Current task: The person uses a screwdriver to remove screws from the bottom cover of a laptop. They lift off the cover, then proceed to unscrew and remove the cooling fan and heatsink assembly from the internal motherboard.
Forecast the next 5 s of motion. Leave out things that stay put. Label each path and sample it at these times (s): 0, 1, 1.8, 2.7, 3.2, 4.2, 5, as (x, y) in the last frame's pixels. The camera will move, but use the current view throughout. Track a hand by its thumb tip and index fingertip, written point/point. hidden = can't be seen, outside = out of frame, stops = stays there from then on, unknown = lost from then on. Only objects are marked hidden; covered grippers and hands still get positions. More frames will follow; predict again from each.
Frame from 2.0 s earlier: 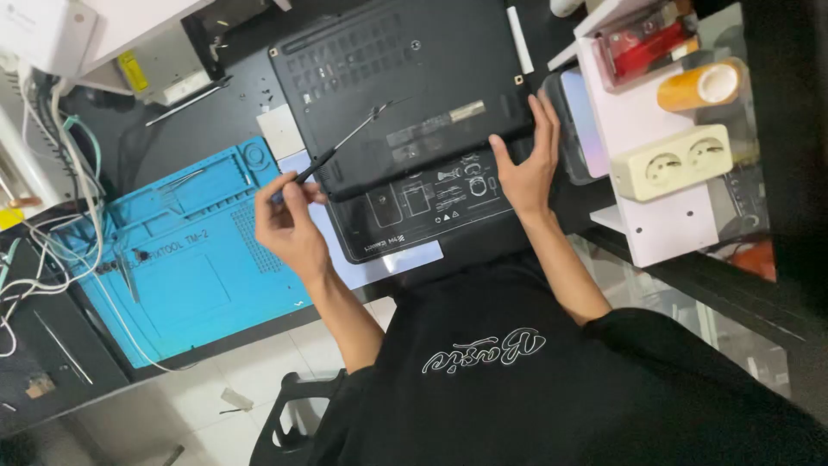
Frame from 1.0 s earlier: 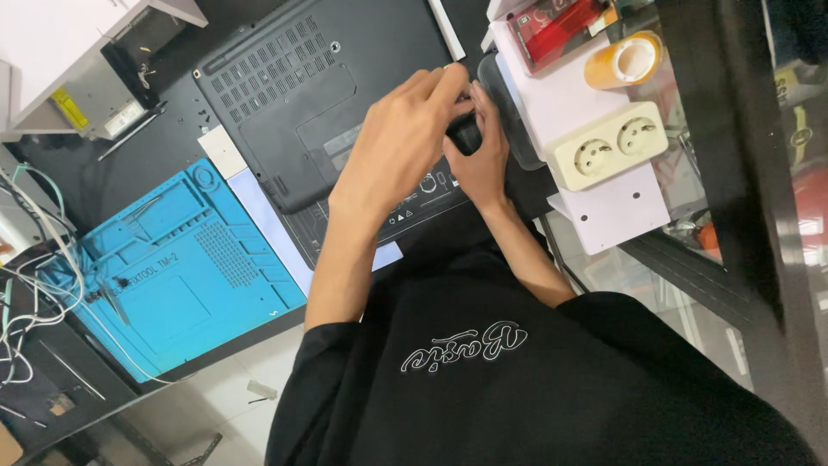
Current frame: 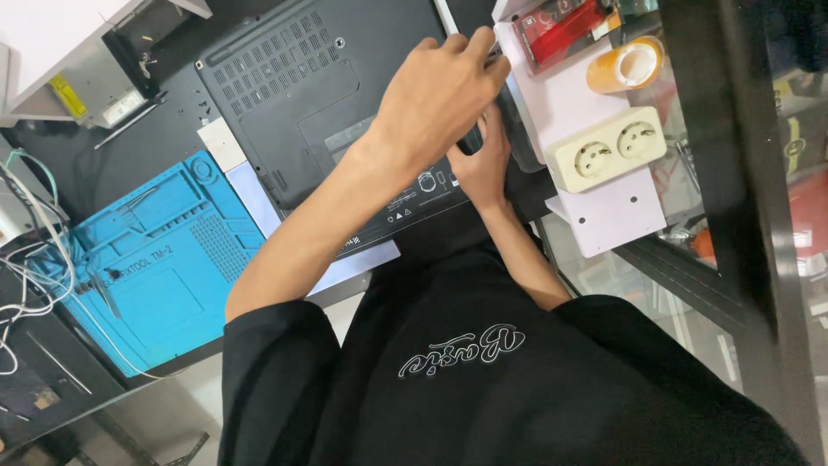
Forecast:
black-handled screwdriver: (493, 53) hidden hidden hidden (361, 110) (233, 222) (222, 235)
left hand: (468, 92)/(481, 69) (471, 84)/(472, 71) (476, 90)/(476, 84) (455, 74)/(449, 71) (340, 99)/(322, 99) (205, 244)/(210, 245) (200, 263)/(207, 262)
right hand: (440, 135)/(472, 93) (439, 138)/(462, 108) (438, 135)/(462, 104) (445, 136)/(469, 98) (431, 126)/(430, 117) (301, 143)/(293, 137) (215, 95)/(204, 81)

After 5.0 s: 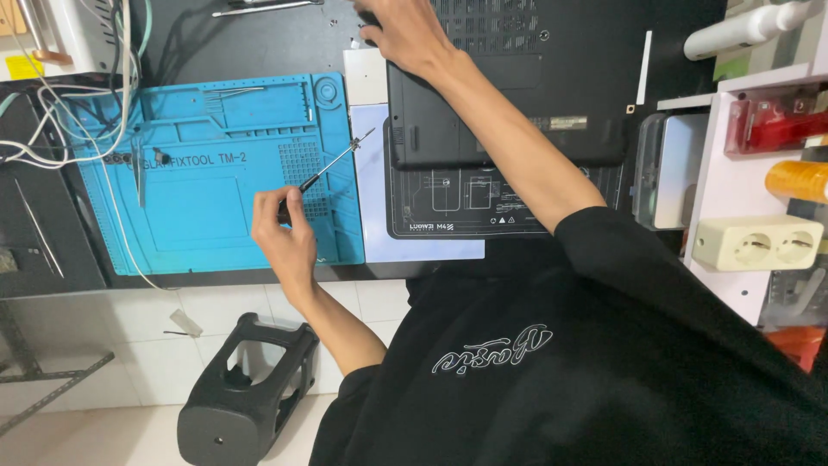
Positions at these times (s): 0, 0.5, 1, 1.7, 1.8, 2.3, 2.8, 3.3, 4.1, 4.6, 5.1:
black-handled screwdriver: (323, 171) (341, 154) (389, 137) (541, 141) (545, 139) (555, 145) (547, 143) (545, 148) (356, 164) (330, 164) (334, 163)
black L-shaped laptop cover panel: (433, 93) (433, 93) (433, 93) (433, 93) (433, 93) (433, 93) (433, 93) (448, 79) (450, 79) (451, 75) (479, 59)
left hand: (292, 190)/(294, 192) (319, 175)/(322, 177) (377, 153)/(375, 142) (536, 171)/(550, 152) (549, 172)/(557, 151) (562, 203)/(564, 192) (558, 205)/(552, 200) (552, 202)/(555, 193) (378, 202)/(375, 186) (344, 211)/(340, 191) (345, 208)/(340, 192)
right hand: (364, 30)/(361, 12) (513, 98)/(532, 57) (523, 113)/(542, 64) (526, 111)/(558, 58) (527, 112)/(558, 58) (586, 107)/(592, 63) (559, 97)/(575, 50) (527, 97)/(540, 52) (509, 54)/(520, 61) (527, 49)/(529, 60) (588, 33)/(567, 46)

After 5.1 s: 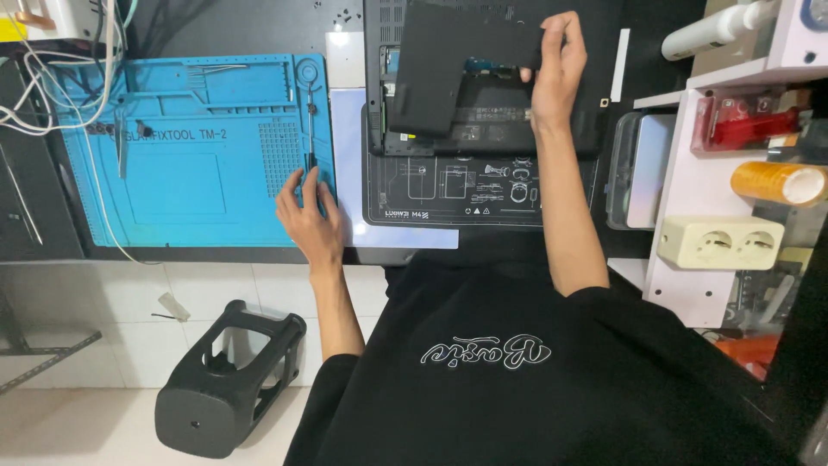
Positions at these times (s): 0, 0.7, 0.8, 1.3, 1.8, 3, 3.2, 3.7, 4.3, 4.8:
black laptop: (489, 65) (489, 65) (489, 65) (489, 65) (489, 65) (489, 65) (489, 65) (489, 65) (489, 65) (474, 45)
black L-shaped laptop cover panel: (453, 41) (477, 71) (479, 66) outside outside outside outside outside outside outside
left hand: (321, 187)/(316, 171) (418, 148)/(416, 134) (422, 145)/(418, 130) outside outside outside outside outside (484, 60)/(486, 11) (460, 158)/(471, 63)
right hand: (561, 21)/(542, 34) (566, 50)/(551, 54) (556, 52)/(550, 46) (546, 61)/(545, 34) (544, 60)/(536, 42) (546, 49)/(537, 32) (544, 48)/(536, 33) (541, 48)/(533, 32) (520, 70)/(516, 58) (473, 155)/(482, 63)

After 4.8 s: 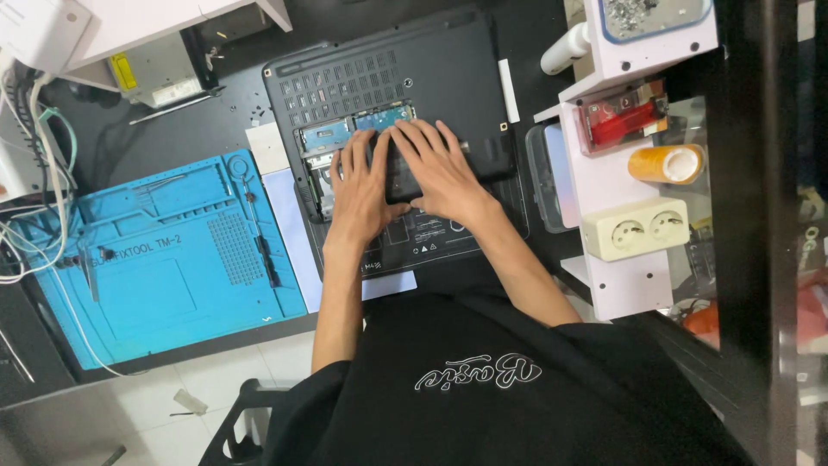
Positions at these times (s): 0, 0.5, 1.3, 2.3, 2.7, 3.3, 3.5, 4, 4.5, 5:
black laptop: (391, 110) (392, 117) (392, 120) (389, 123) (394, 129) (392, 119) (388, 117) (380, 137) (396, 154) (402, 151)
left hand: (404, 212)/(386, 133) (401, 211)/(385, 136) (397, 217)/(385, 139) (326, 179)/(275, 162) (308, 171)/(282, 172) (299, 171)/(281, 179) (291, 176)/(275, 182) (288, 195)/(271, 197) (291, 218)/(258, 224) (287, 222)/(260, 228)
right hand: (415, 206)/(396, 130) (424, 202)/(397, 135) (484, 188)/(521, 151) (481, 170)/(513, 135) (481, 159)/(509, 139) (487, 168)/(517, 134) (487, 174)/(517, 138) (493, 192)/(513, 153) (512, 197)/(526, 145) (513, 193)/(525, 141)

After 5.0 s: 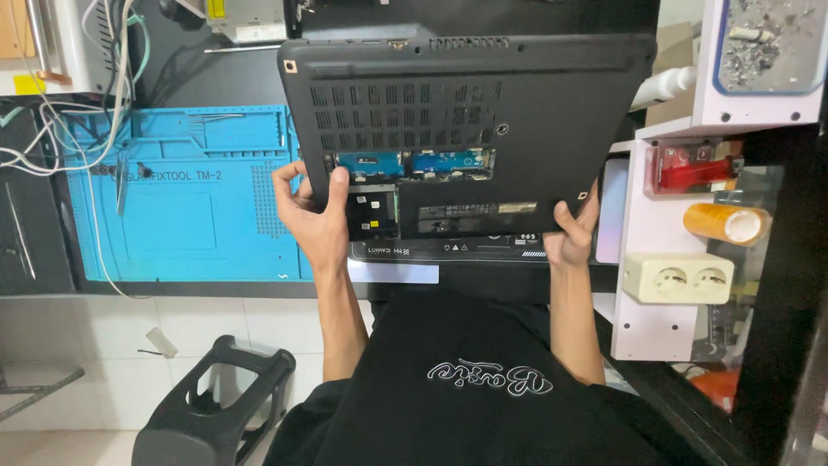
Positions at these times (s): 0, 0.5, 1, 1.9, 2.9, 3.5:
black-handled screwdriver: (305, 186) (305, 186) (305, 186) (305, 186) (305, 186) (283, 179)
left hand: (341, 172)/(311, 171) (355, 175)/(322, 174) (295, 180)/(330, 158) (366, 149)/(348, 143) (358, 164)/(348, 147) (281, 204)/(276, 204)
right hand: (558, 202)/(578, 157) (562, 208)/(577, 170) (565, 201)/(581, 163) (547, 175)/(564, 156) (522, 188)/(573, 150) (417, 201)/(425, 143)

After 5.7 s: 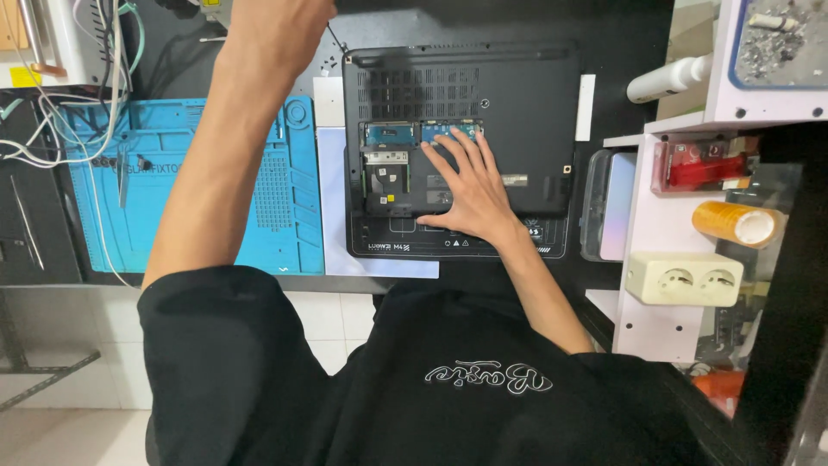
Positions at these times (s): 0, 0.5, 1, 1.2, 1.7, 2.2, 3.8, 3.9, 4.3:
black-handled screwdriver: (327, 26) (327, 32) (325, 35) (328, 38) (315, 36) (284, 36) hidden (320, 29) (321, 22)
left hand: (326, 10)/(317, 7) (314, 13)/(309, 11) (326, 10)/(308, 10) (328, 25)/(306, 14) (319, 21)/(296, 19) (269, 19)/(259, 10) unknown

